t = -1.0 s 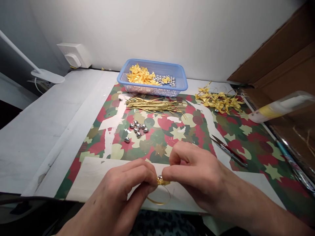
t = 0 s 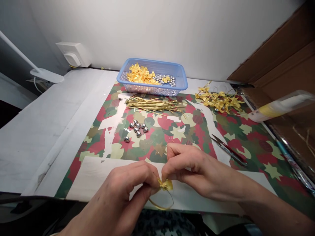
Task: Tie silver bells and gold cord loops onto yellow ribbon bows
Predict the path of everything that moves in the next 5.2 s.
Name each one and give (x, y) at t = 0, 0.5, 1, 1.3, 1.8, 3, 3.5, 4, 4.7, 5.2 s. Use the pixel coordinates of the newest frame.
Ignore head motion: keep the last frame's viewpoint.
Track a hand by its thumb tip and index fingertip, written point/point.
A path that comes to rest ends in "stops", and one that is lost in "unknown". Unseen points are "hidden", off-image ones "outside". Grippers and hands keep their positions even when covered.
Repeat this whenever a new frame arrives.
yellow ribbon bow with silver bell and gold cord loop: (164, 186) (166, 189) (167, 192) (165, 189) (162, 184) (156, 160) (150, 152) (158, 166) (158, 170) (157, 166)
left hand: (150, 182)/(155, 197) (151, 185)/(157, 200) (154, 185)/(158, 199) (158, 183)/(158, 193) (158, 182)/(157, 193) (150, 159)/(152, 166) (143, 155)/(146, 159) (152, 164)/(154, 168) (156, 166)/(156, 163) (155, 158)/(156, 169)
right hand: (171, 170)/(164, 188) (165, 175)/(160, 188) (162, 185)/(163, 191) (167, 172)/(159, 171) (170, 180)/(159, 170) unknown

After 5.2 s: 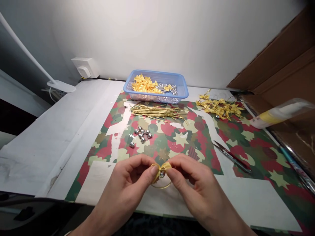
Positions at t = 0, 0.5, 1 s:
left hand: (160, 162)/(160, 174) (155, 159)/(154, 161) (154, 166)/(160, 165)
right hand: (170, 165)/(167, 176) (257, 146)/(251, 150) (167, 167)/(169, 182)

